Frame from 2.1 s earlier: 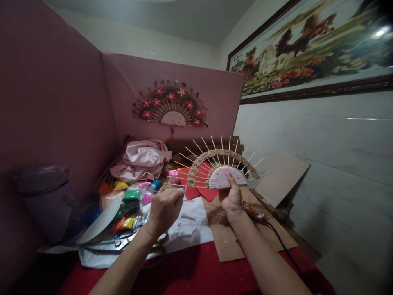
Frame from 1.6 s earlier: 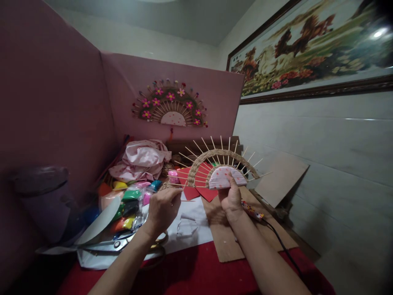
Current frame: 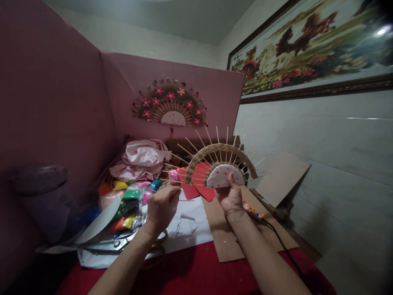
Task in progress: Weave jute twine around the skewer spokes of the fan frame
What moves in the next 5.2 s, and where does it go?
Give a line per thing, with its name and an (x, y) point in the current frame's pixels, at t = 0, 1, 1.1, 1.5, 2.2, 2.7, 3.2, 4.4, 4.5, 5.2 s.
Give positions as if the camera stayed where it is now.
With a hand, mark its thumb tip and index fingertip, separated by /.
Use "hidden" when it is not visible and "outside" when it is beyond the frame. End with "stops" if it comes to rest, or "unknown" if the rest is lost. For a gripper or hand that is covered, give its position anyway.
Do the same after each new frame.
skewer fan frame with woven jute band: (218, 165) (210, 172) (211, 172) (212, 173) (214, 171) (211, 171) stops
left hand: (179, 193)/(181, 193) (172, 186)/(173, 187) (169, 185)/(170, 186) (164, 183)/(162, 187) (161, 181)/(160, 184) (171, 187)/(172, 187) (185, 195)/(184, 200) (179, 187)/(179, 190) (178, 187)/(179, 190) (176, 189)/(174, 185)
right hand: (230, 173)/(226, 169) (218, 177)/(217, 173) (218, 177)/(218, 174) (219, 177)/(220, 175) (221, 177)/(222, 175) (219, 178)/(220, 173) stops

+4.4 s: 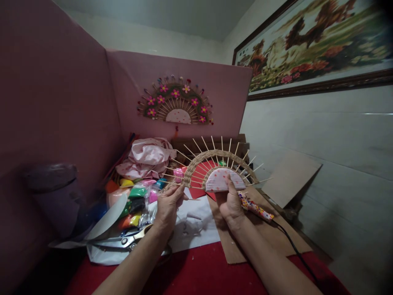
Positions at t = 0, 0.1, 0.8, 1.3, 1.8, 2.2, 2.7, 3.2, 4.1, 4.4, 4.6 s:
skewer fan frame with woven jute band: (219, 168) (219, 167) (216, 169) (214, 170) (212, 174) (212, 177) (214, 177) (213, 176) (210, 174) (215, 168) (217, 168)
left hand: (185, 186)/(186, 188) (185, 186)/(186, 189) (183, 188)/(180, 183) (183, 187)/(182, 183) (178, 183)/(177, 183) (171, 183)/(169, 185) (169, 182)/(169, 182) (175, 186)/(173, 187) (182, 187)/(180, 187) (184, 189)/(184, 185) (184, 187)/(181, 182)
right hand: (227, 176)/(225, 174) (227, 176)/(226, 173) (226, 176)/(224, 174) (223, 177)/(222, 174) (220, 179)/(219, 176) (219, 180)/(221, 180) (222, 178)/(223, 177) unknown

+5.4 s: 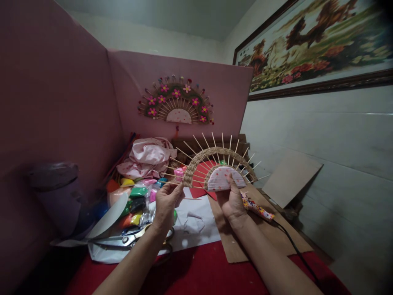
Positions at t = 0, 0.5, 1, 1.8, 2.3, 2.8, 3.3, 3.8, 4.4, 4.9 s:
skewer fan frame with woven jute band: (218, 166) (216, 171) (212, 175) (209, 182) (205, 186) (204, 189) (208, 187) (205, 193) (201, 196) (202, 200)
left hand: (184, 184)/(182, 186) (182, 182)/(182, 183) (170, 180)/(169, 182) (161, 177)/(161, 178) (175, 183)/(175, 183) (168, 181)/(169, 181) (160, 177)/(159, 177) (165, 179)/(164, 179) (173, 182)/(171, 182) (163, 179)/(162, 178)
right hand: (228, 175)/(227, 172) (226, 177)/(223, 173) (222, 179)/(221, 175) (218, 180)/(218, 178) (216, 182)/(214, 178) (215, 183)/(213, 179) (216, 182)/(215, 178) (213, 187)/(210, 184) (211, 190)/(207, 186) (212, 193)/(205, 191)

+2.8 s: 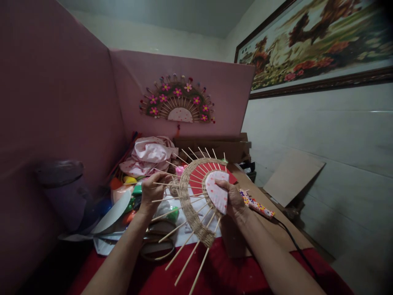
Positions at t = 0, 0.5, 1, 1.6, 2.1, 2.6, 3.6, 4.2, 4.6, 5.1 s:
skewer fan frame with woven jute band: (205, 187) (209, 184) (206, 190) (203, 193) (203, 197) (204, 196) (204, 204) stops
left hand: (170, 178)/(171, 178) (162, 175)/(161, 174) (167, 177)/(166, 177) (175, 179)/(173, 180) (165, 177)/(164, 176) (163, 177)/(162, 177) (177, 182)/(175, 184) (174, 180)/(173, 182) (169, 180)/(169, 181) (167, 178)/(168, 178)
right hand: (216, 181)/(214, 177) (218, 180)/(217, 176) (215, 184)/(212, 182) (212, 188)/(208, 184) (213, 191)/(206, 188) (214, 191)/(208, 189) (216, 197)/(208, 196) (216, 196)/(208, 195) (217, 199)/(209, 199) (217, 199)/(209, 200)

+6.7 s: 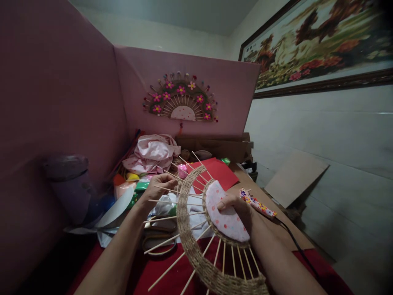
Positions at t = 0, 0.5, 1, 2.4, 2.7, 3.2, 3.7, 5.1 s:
skewer fan frame with woven jute band: (206, 211) (204, 210) (210, 178) (235, 160) (234, 160) (235, 159) (233, 159) (230, 160)
right hand: (220, 207)/(208, 202) (218, 205)/(208, 202) (221, 176)/(215, 175) (247, 169)/(241, 165) (246, 168)/(241, 165) (246, 169)/(240, 166) (245, 169)/(238, 166) (243, 170)/(236, 167)

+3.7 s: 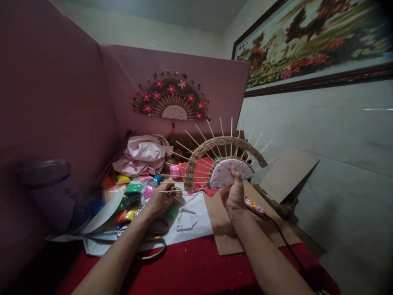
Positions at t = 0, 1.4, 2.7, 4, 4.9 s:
ball of jute twine: (175, 195) (174, 195) (172, 196) (178, 196) (168, 180)
left hand: (170, 196)/(178, 188) (174, 195)/(178, 194) (168, 196)/(174, 196) (171, 195)/(175, 198) (164, 183)/(162, 183)

